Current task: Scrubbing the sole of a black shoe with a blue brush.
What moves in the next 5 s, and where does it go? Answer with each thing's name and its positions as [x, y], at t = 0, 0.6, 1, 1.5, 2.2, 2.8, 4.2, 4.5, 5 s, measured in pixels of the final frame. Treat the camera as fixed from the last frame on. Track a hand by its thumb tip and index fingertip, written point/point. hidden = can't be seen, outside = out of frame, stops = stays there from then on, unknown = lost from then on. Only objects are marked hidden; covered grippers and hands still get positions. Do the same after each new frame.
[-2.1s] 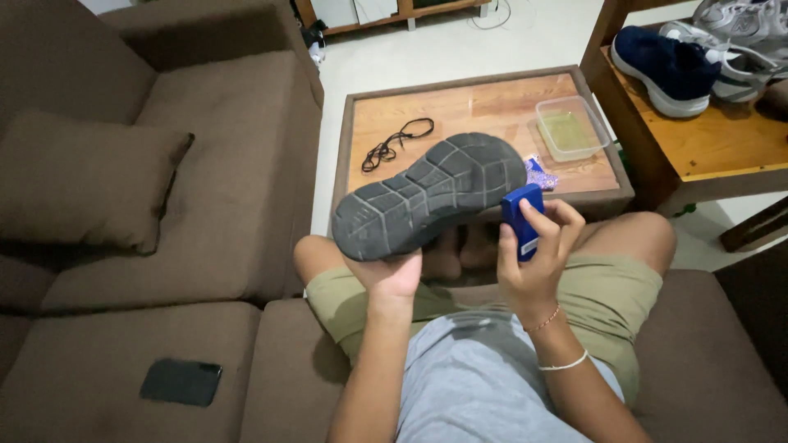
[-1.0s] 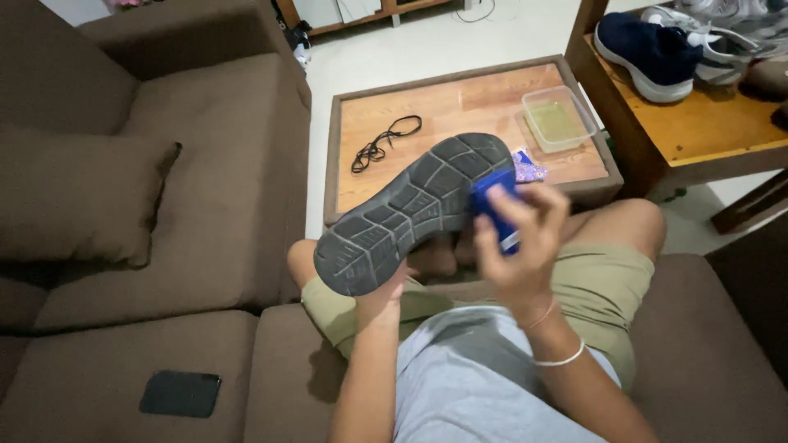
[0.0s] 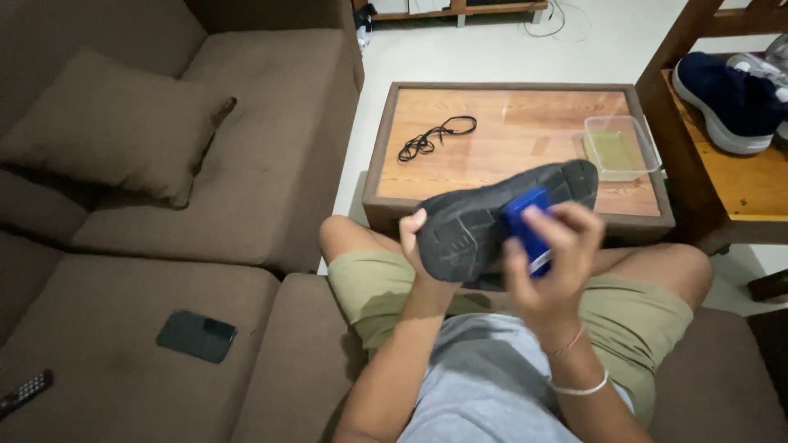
black leather shoe: [502, 221] [499, 231] [524, 239] [524, 206] [507, 206] [504, 214] [496, 216] [507, 208] [511, 205]
blue scrub brush: [531, 230] [611, 216] [636, 206] [517, 240] [565, 224] [531, 232] [616, 198] [535, 249] [527, 248]
left hand: [421, 213]/[443, 199] [427, 193]/[457, 183] [442, 221]/[480, 228] [483, 244]/[464, 216] [471, 251]/[449, 197] [470, 263]/[447, 202] [460, 267]/[439, 202] [464, 265]/[443, 200] [471, 268]/[449, 201]
right hand: [509, 242]/[527, 213] [625, 202]/[608, 179] [646, 207]/[653, 191] [514, 249]/[505, 234] [538, 233]/[540, 213] [511, 251]/[515, 229] [585, 205]/[597, 182] [524, 257]/[520, 248] [515, 262]/[514, 245]

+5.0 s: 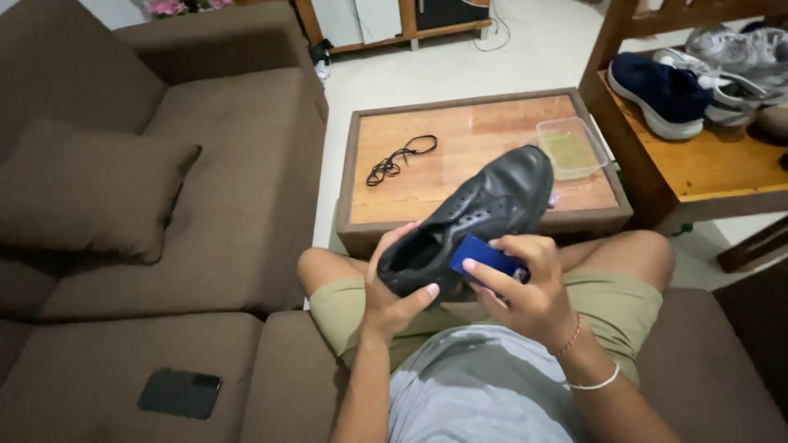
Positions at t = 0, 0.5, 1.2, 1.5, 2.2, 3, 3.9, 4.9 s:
black leather shoe: [468, 221] [471, 227] [471, 229] [468, 226] [455, 204] [457, 209] [465, 214] [461, 223]
blue scrub brush: [488, 261] [510, 232] [543, 189] [540, 179] [484, 253] [489, 251] [474, 269] [499, 240]
left hand: [438, 286]/[410, 224] [451, 296]/[424, 237] [454, 294]/[429, 237] [451, 293]/[426, 238] [432, 273]/[395, 220] [432, 273]/[398, 217] [425, 269]/[390, 234] [383, 263]/[395, 248]
right hand: [480, 275]/[475, 259] [502, 243]/[500, 220] [525, 197]/[527, 168] [522, 194]/[520, 169] [476, 263]/[476, 245] [481, 261]/[479, 247] [468, 277]/[462, 264] [479, 256]/[474, 238]

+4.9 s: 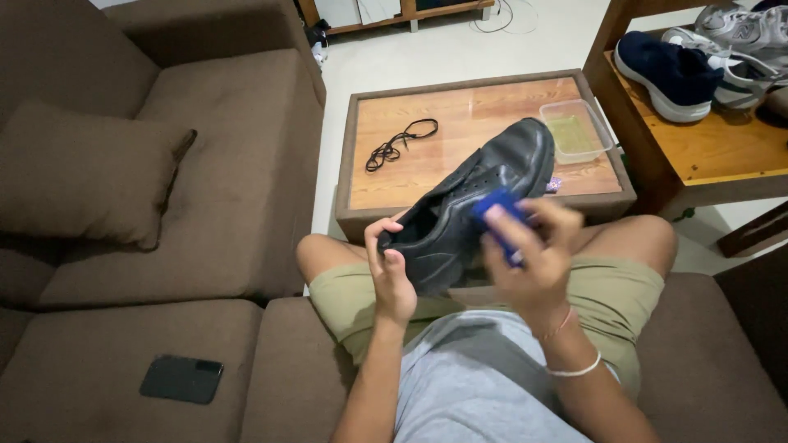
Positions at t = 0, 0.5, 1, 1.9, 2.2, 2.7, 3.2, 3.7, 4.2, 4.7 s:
black leather shoe: [465, 207] [460, 210] [460, 211] [479, 216] [473, 221] [476, 221] [474, 219] [476, 209] [475, 218] [487, 225]
blue scrub brush: [505, 224] [544, 208] [524, 222] [497, 243] [553, 199] [534, 220] [544, 215] [494, 259] [516, 225] [575, 164]
left hand: [385, 249]/[397, 233] [380, 251]/[392, 234] [383, 246]/[396, 229] [414, 269]/[416, 247] [415, 276]/[415, 250] [430, 282]/[427, 251] [412, 274]/[413, 248] [403, 266]/[407, 242] [423, 286]/[418, 257] [438, 294]/[431, 261]
right hand: [484, 240]/[479, 222] [520, 216]/[531, 192] [507, 235]/[511, 213] [494, 252]/[495, 230] [532, 209]/[540, 181] [517, 229]/[520, 201] [528, 223]/[533, 197] [488, 266]/[489, 246] [505, 239]/[505, 217] [553, 174]/[561, 144]

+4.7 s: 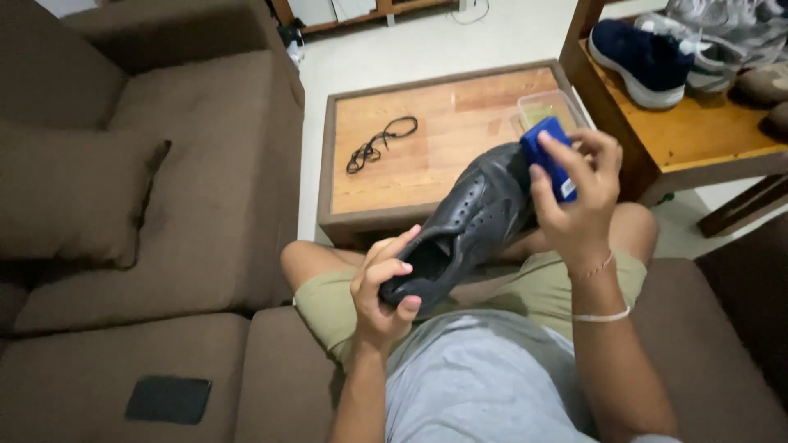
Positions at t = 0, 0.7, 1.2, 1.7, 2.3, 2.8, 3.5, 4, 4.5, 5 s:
black leather shoe: [465, 226] [443, 224] [434, 215] [434, 207] [453, 191] [448, 191] [443, 195] [449, 207] [475, 217] [472, 216]
blue scrub brush: [552, 160] [556, 179] [531, 193] [494, 215] [432, 286] [456, 256] [484, 232] [499, 216] [518, 207] [547, 168]
left hand: [419, 300]/[411, 266] [369, 284]/[374, 260] [347, 266]/[363, 251] [351, 261]/[365, 248] [371, 260]/[380, 244] [372, 265]/[380, 246] [361, 261]/[374, 244] [433, 293]/[388, 262] [466, 294]/[430, 287] [460, 286]/[429, 284]
right hand: [530, 170]/[536, 140] [534, 192]/[552, 161] [509, 205]/[519, 180] [474, 229]/[478, 206] [428, 297]/[419, 283] [449, 274]/[439, 262] [471, 242]/[471, 224] [490, 226]/[492, 201] [510, 211]/[515, 184] [527, 180]/[537, 153]

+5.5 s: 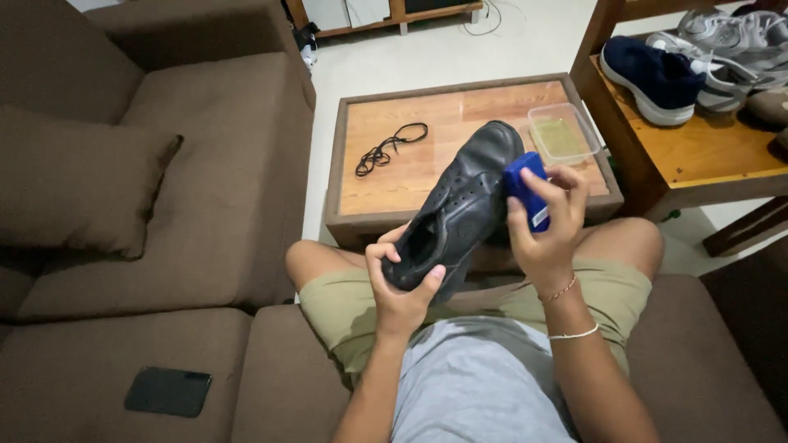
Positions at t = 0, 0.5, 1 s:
black leather shoe: [456, 210] [450, 203] [440, 190]
blue scrub brush: [528, 192] [482, 222] [478, 210]
left hand: [441, 266]/[396, 265] [413, 239]/[397, 251] [445, 190]/[444, 203]
right hand: [508, 204]/[517, 178] [471, 233]/[473, 208] [463, 219]/[465, 194]

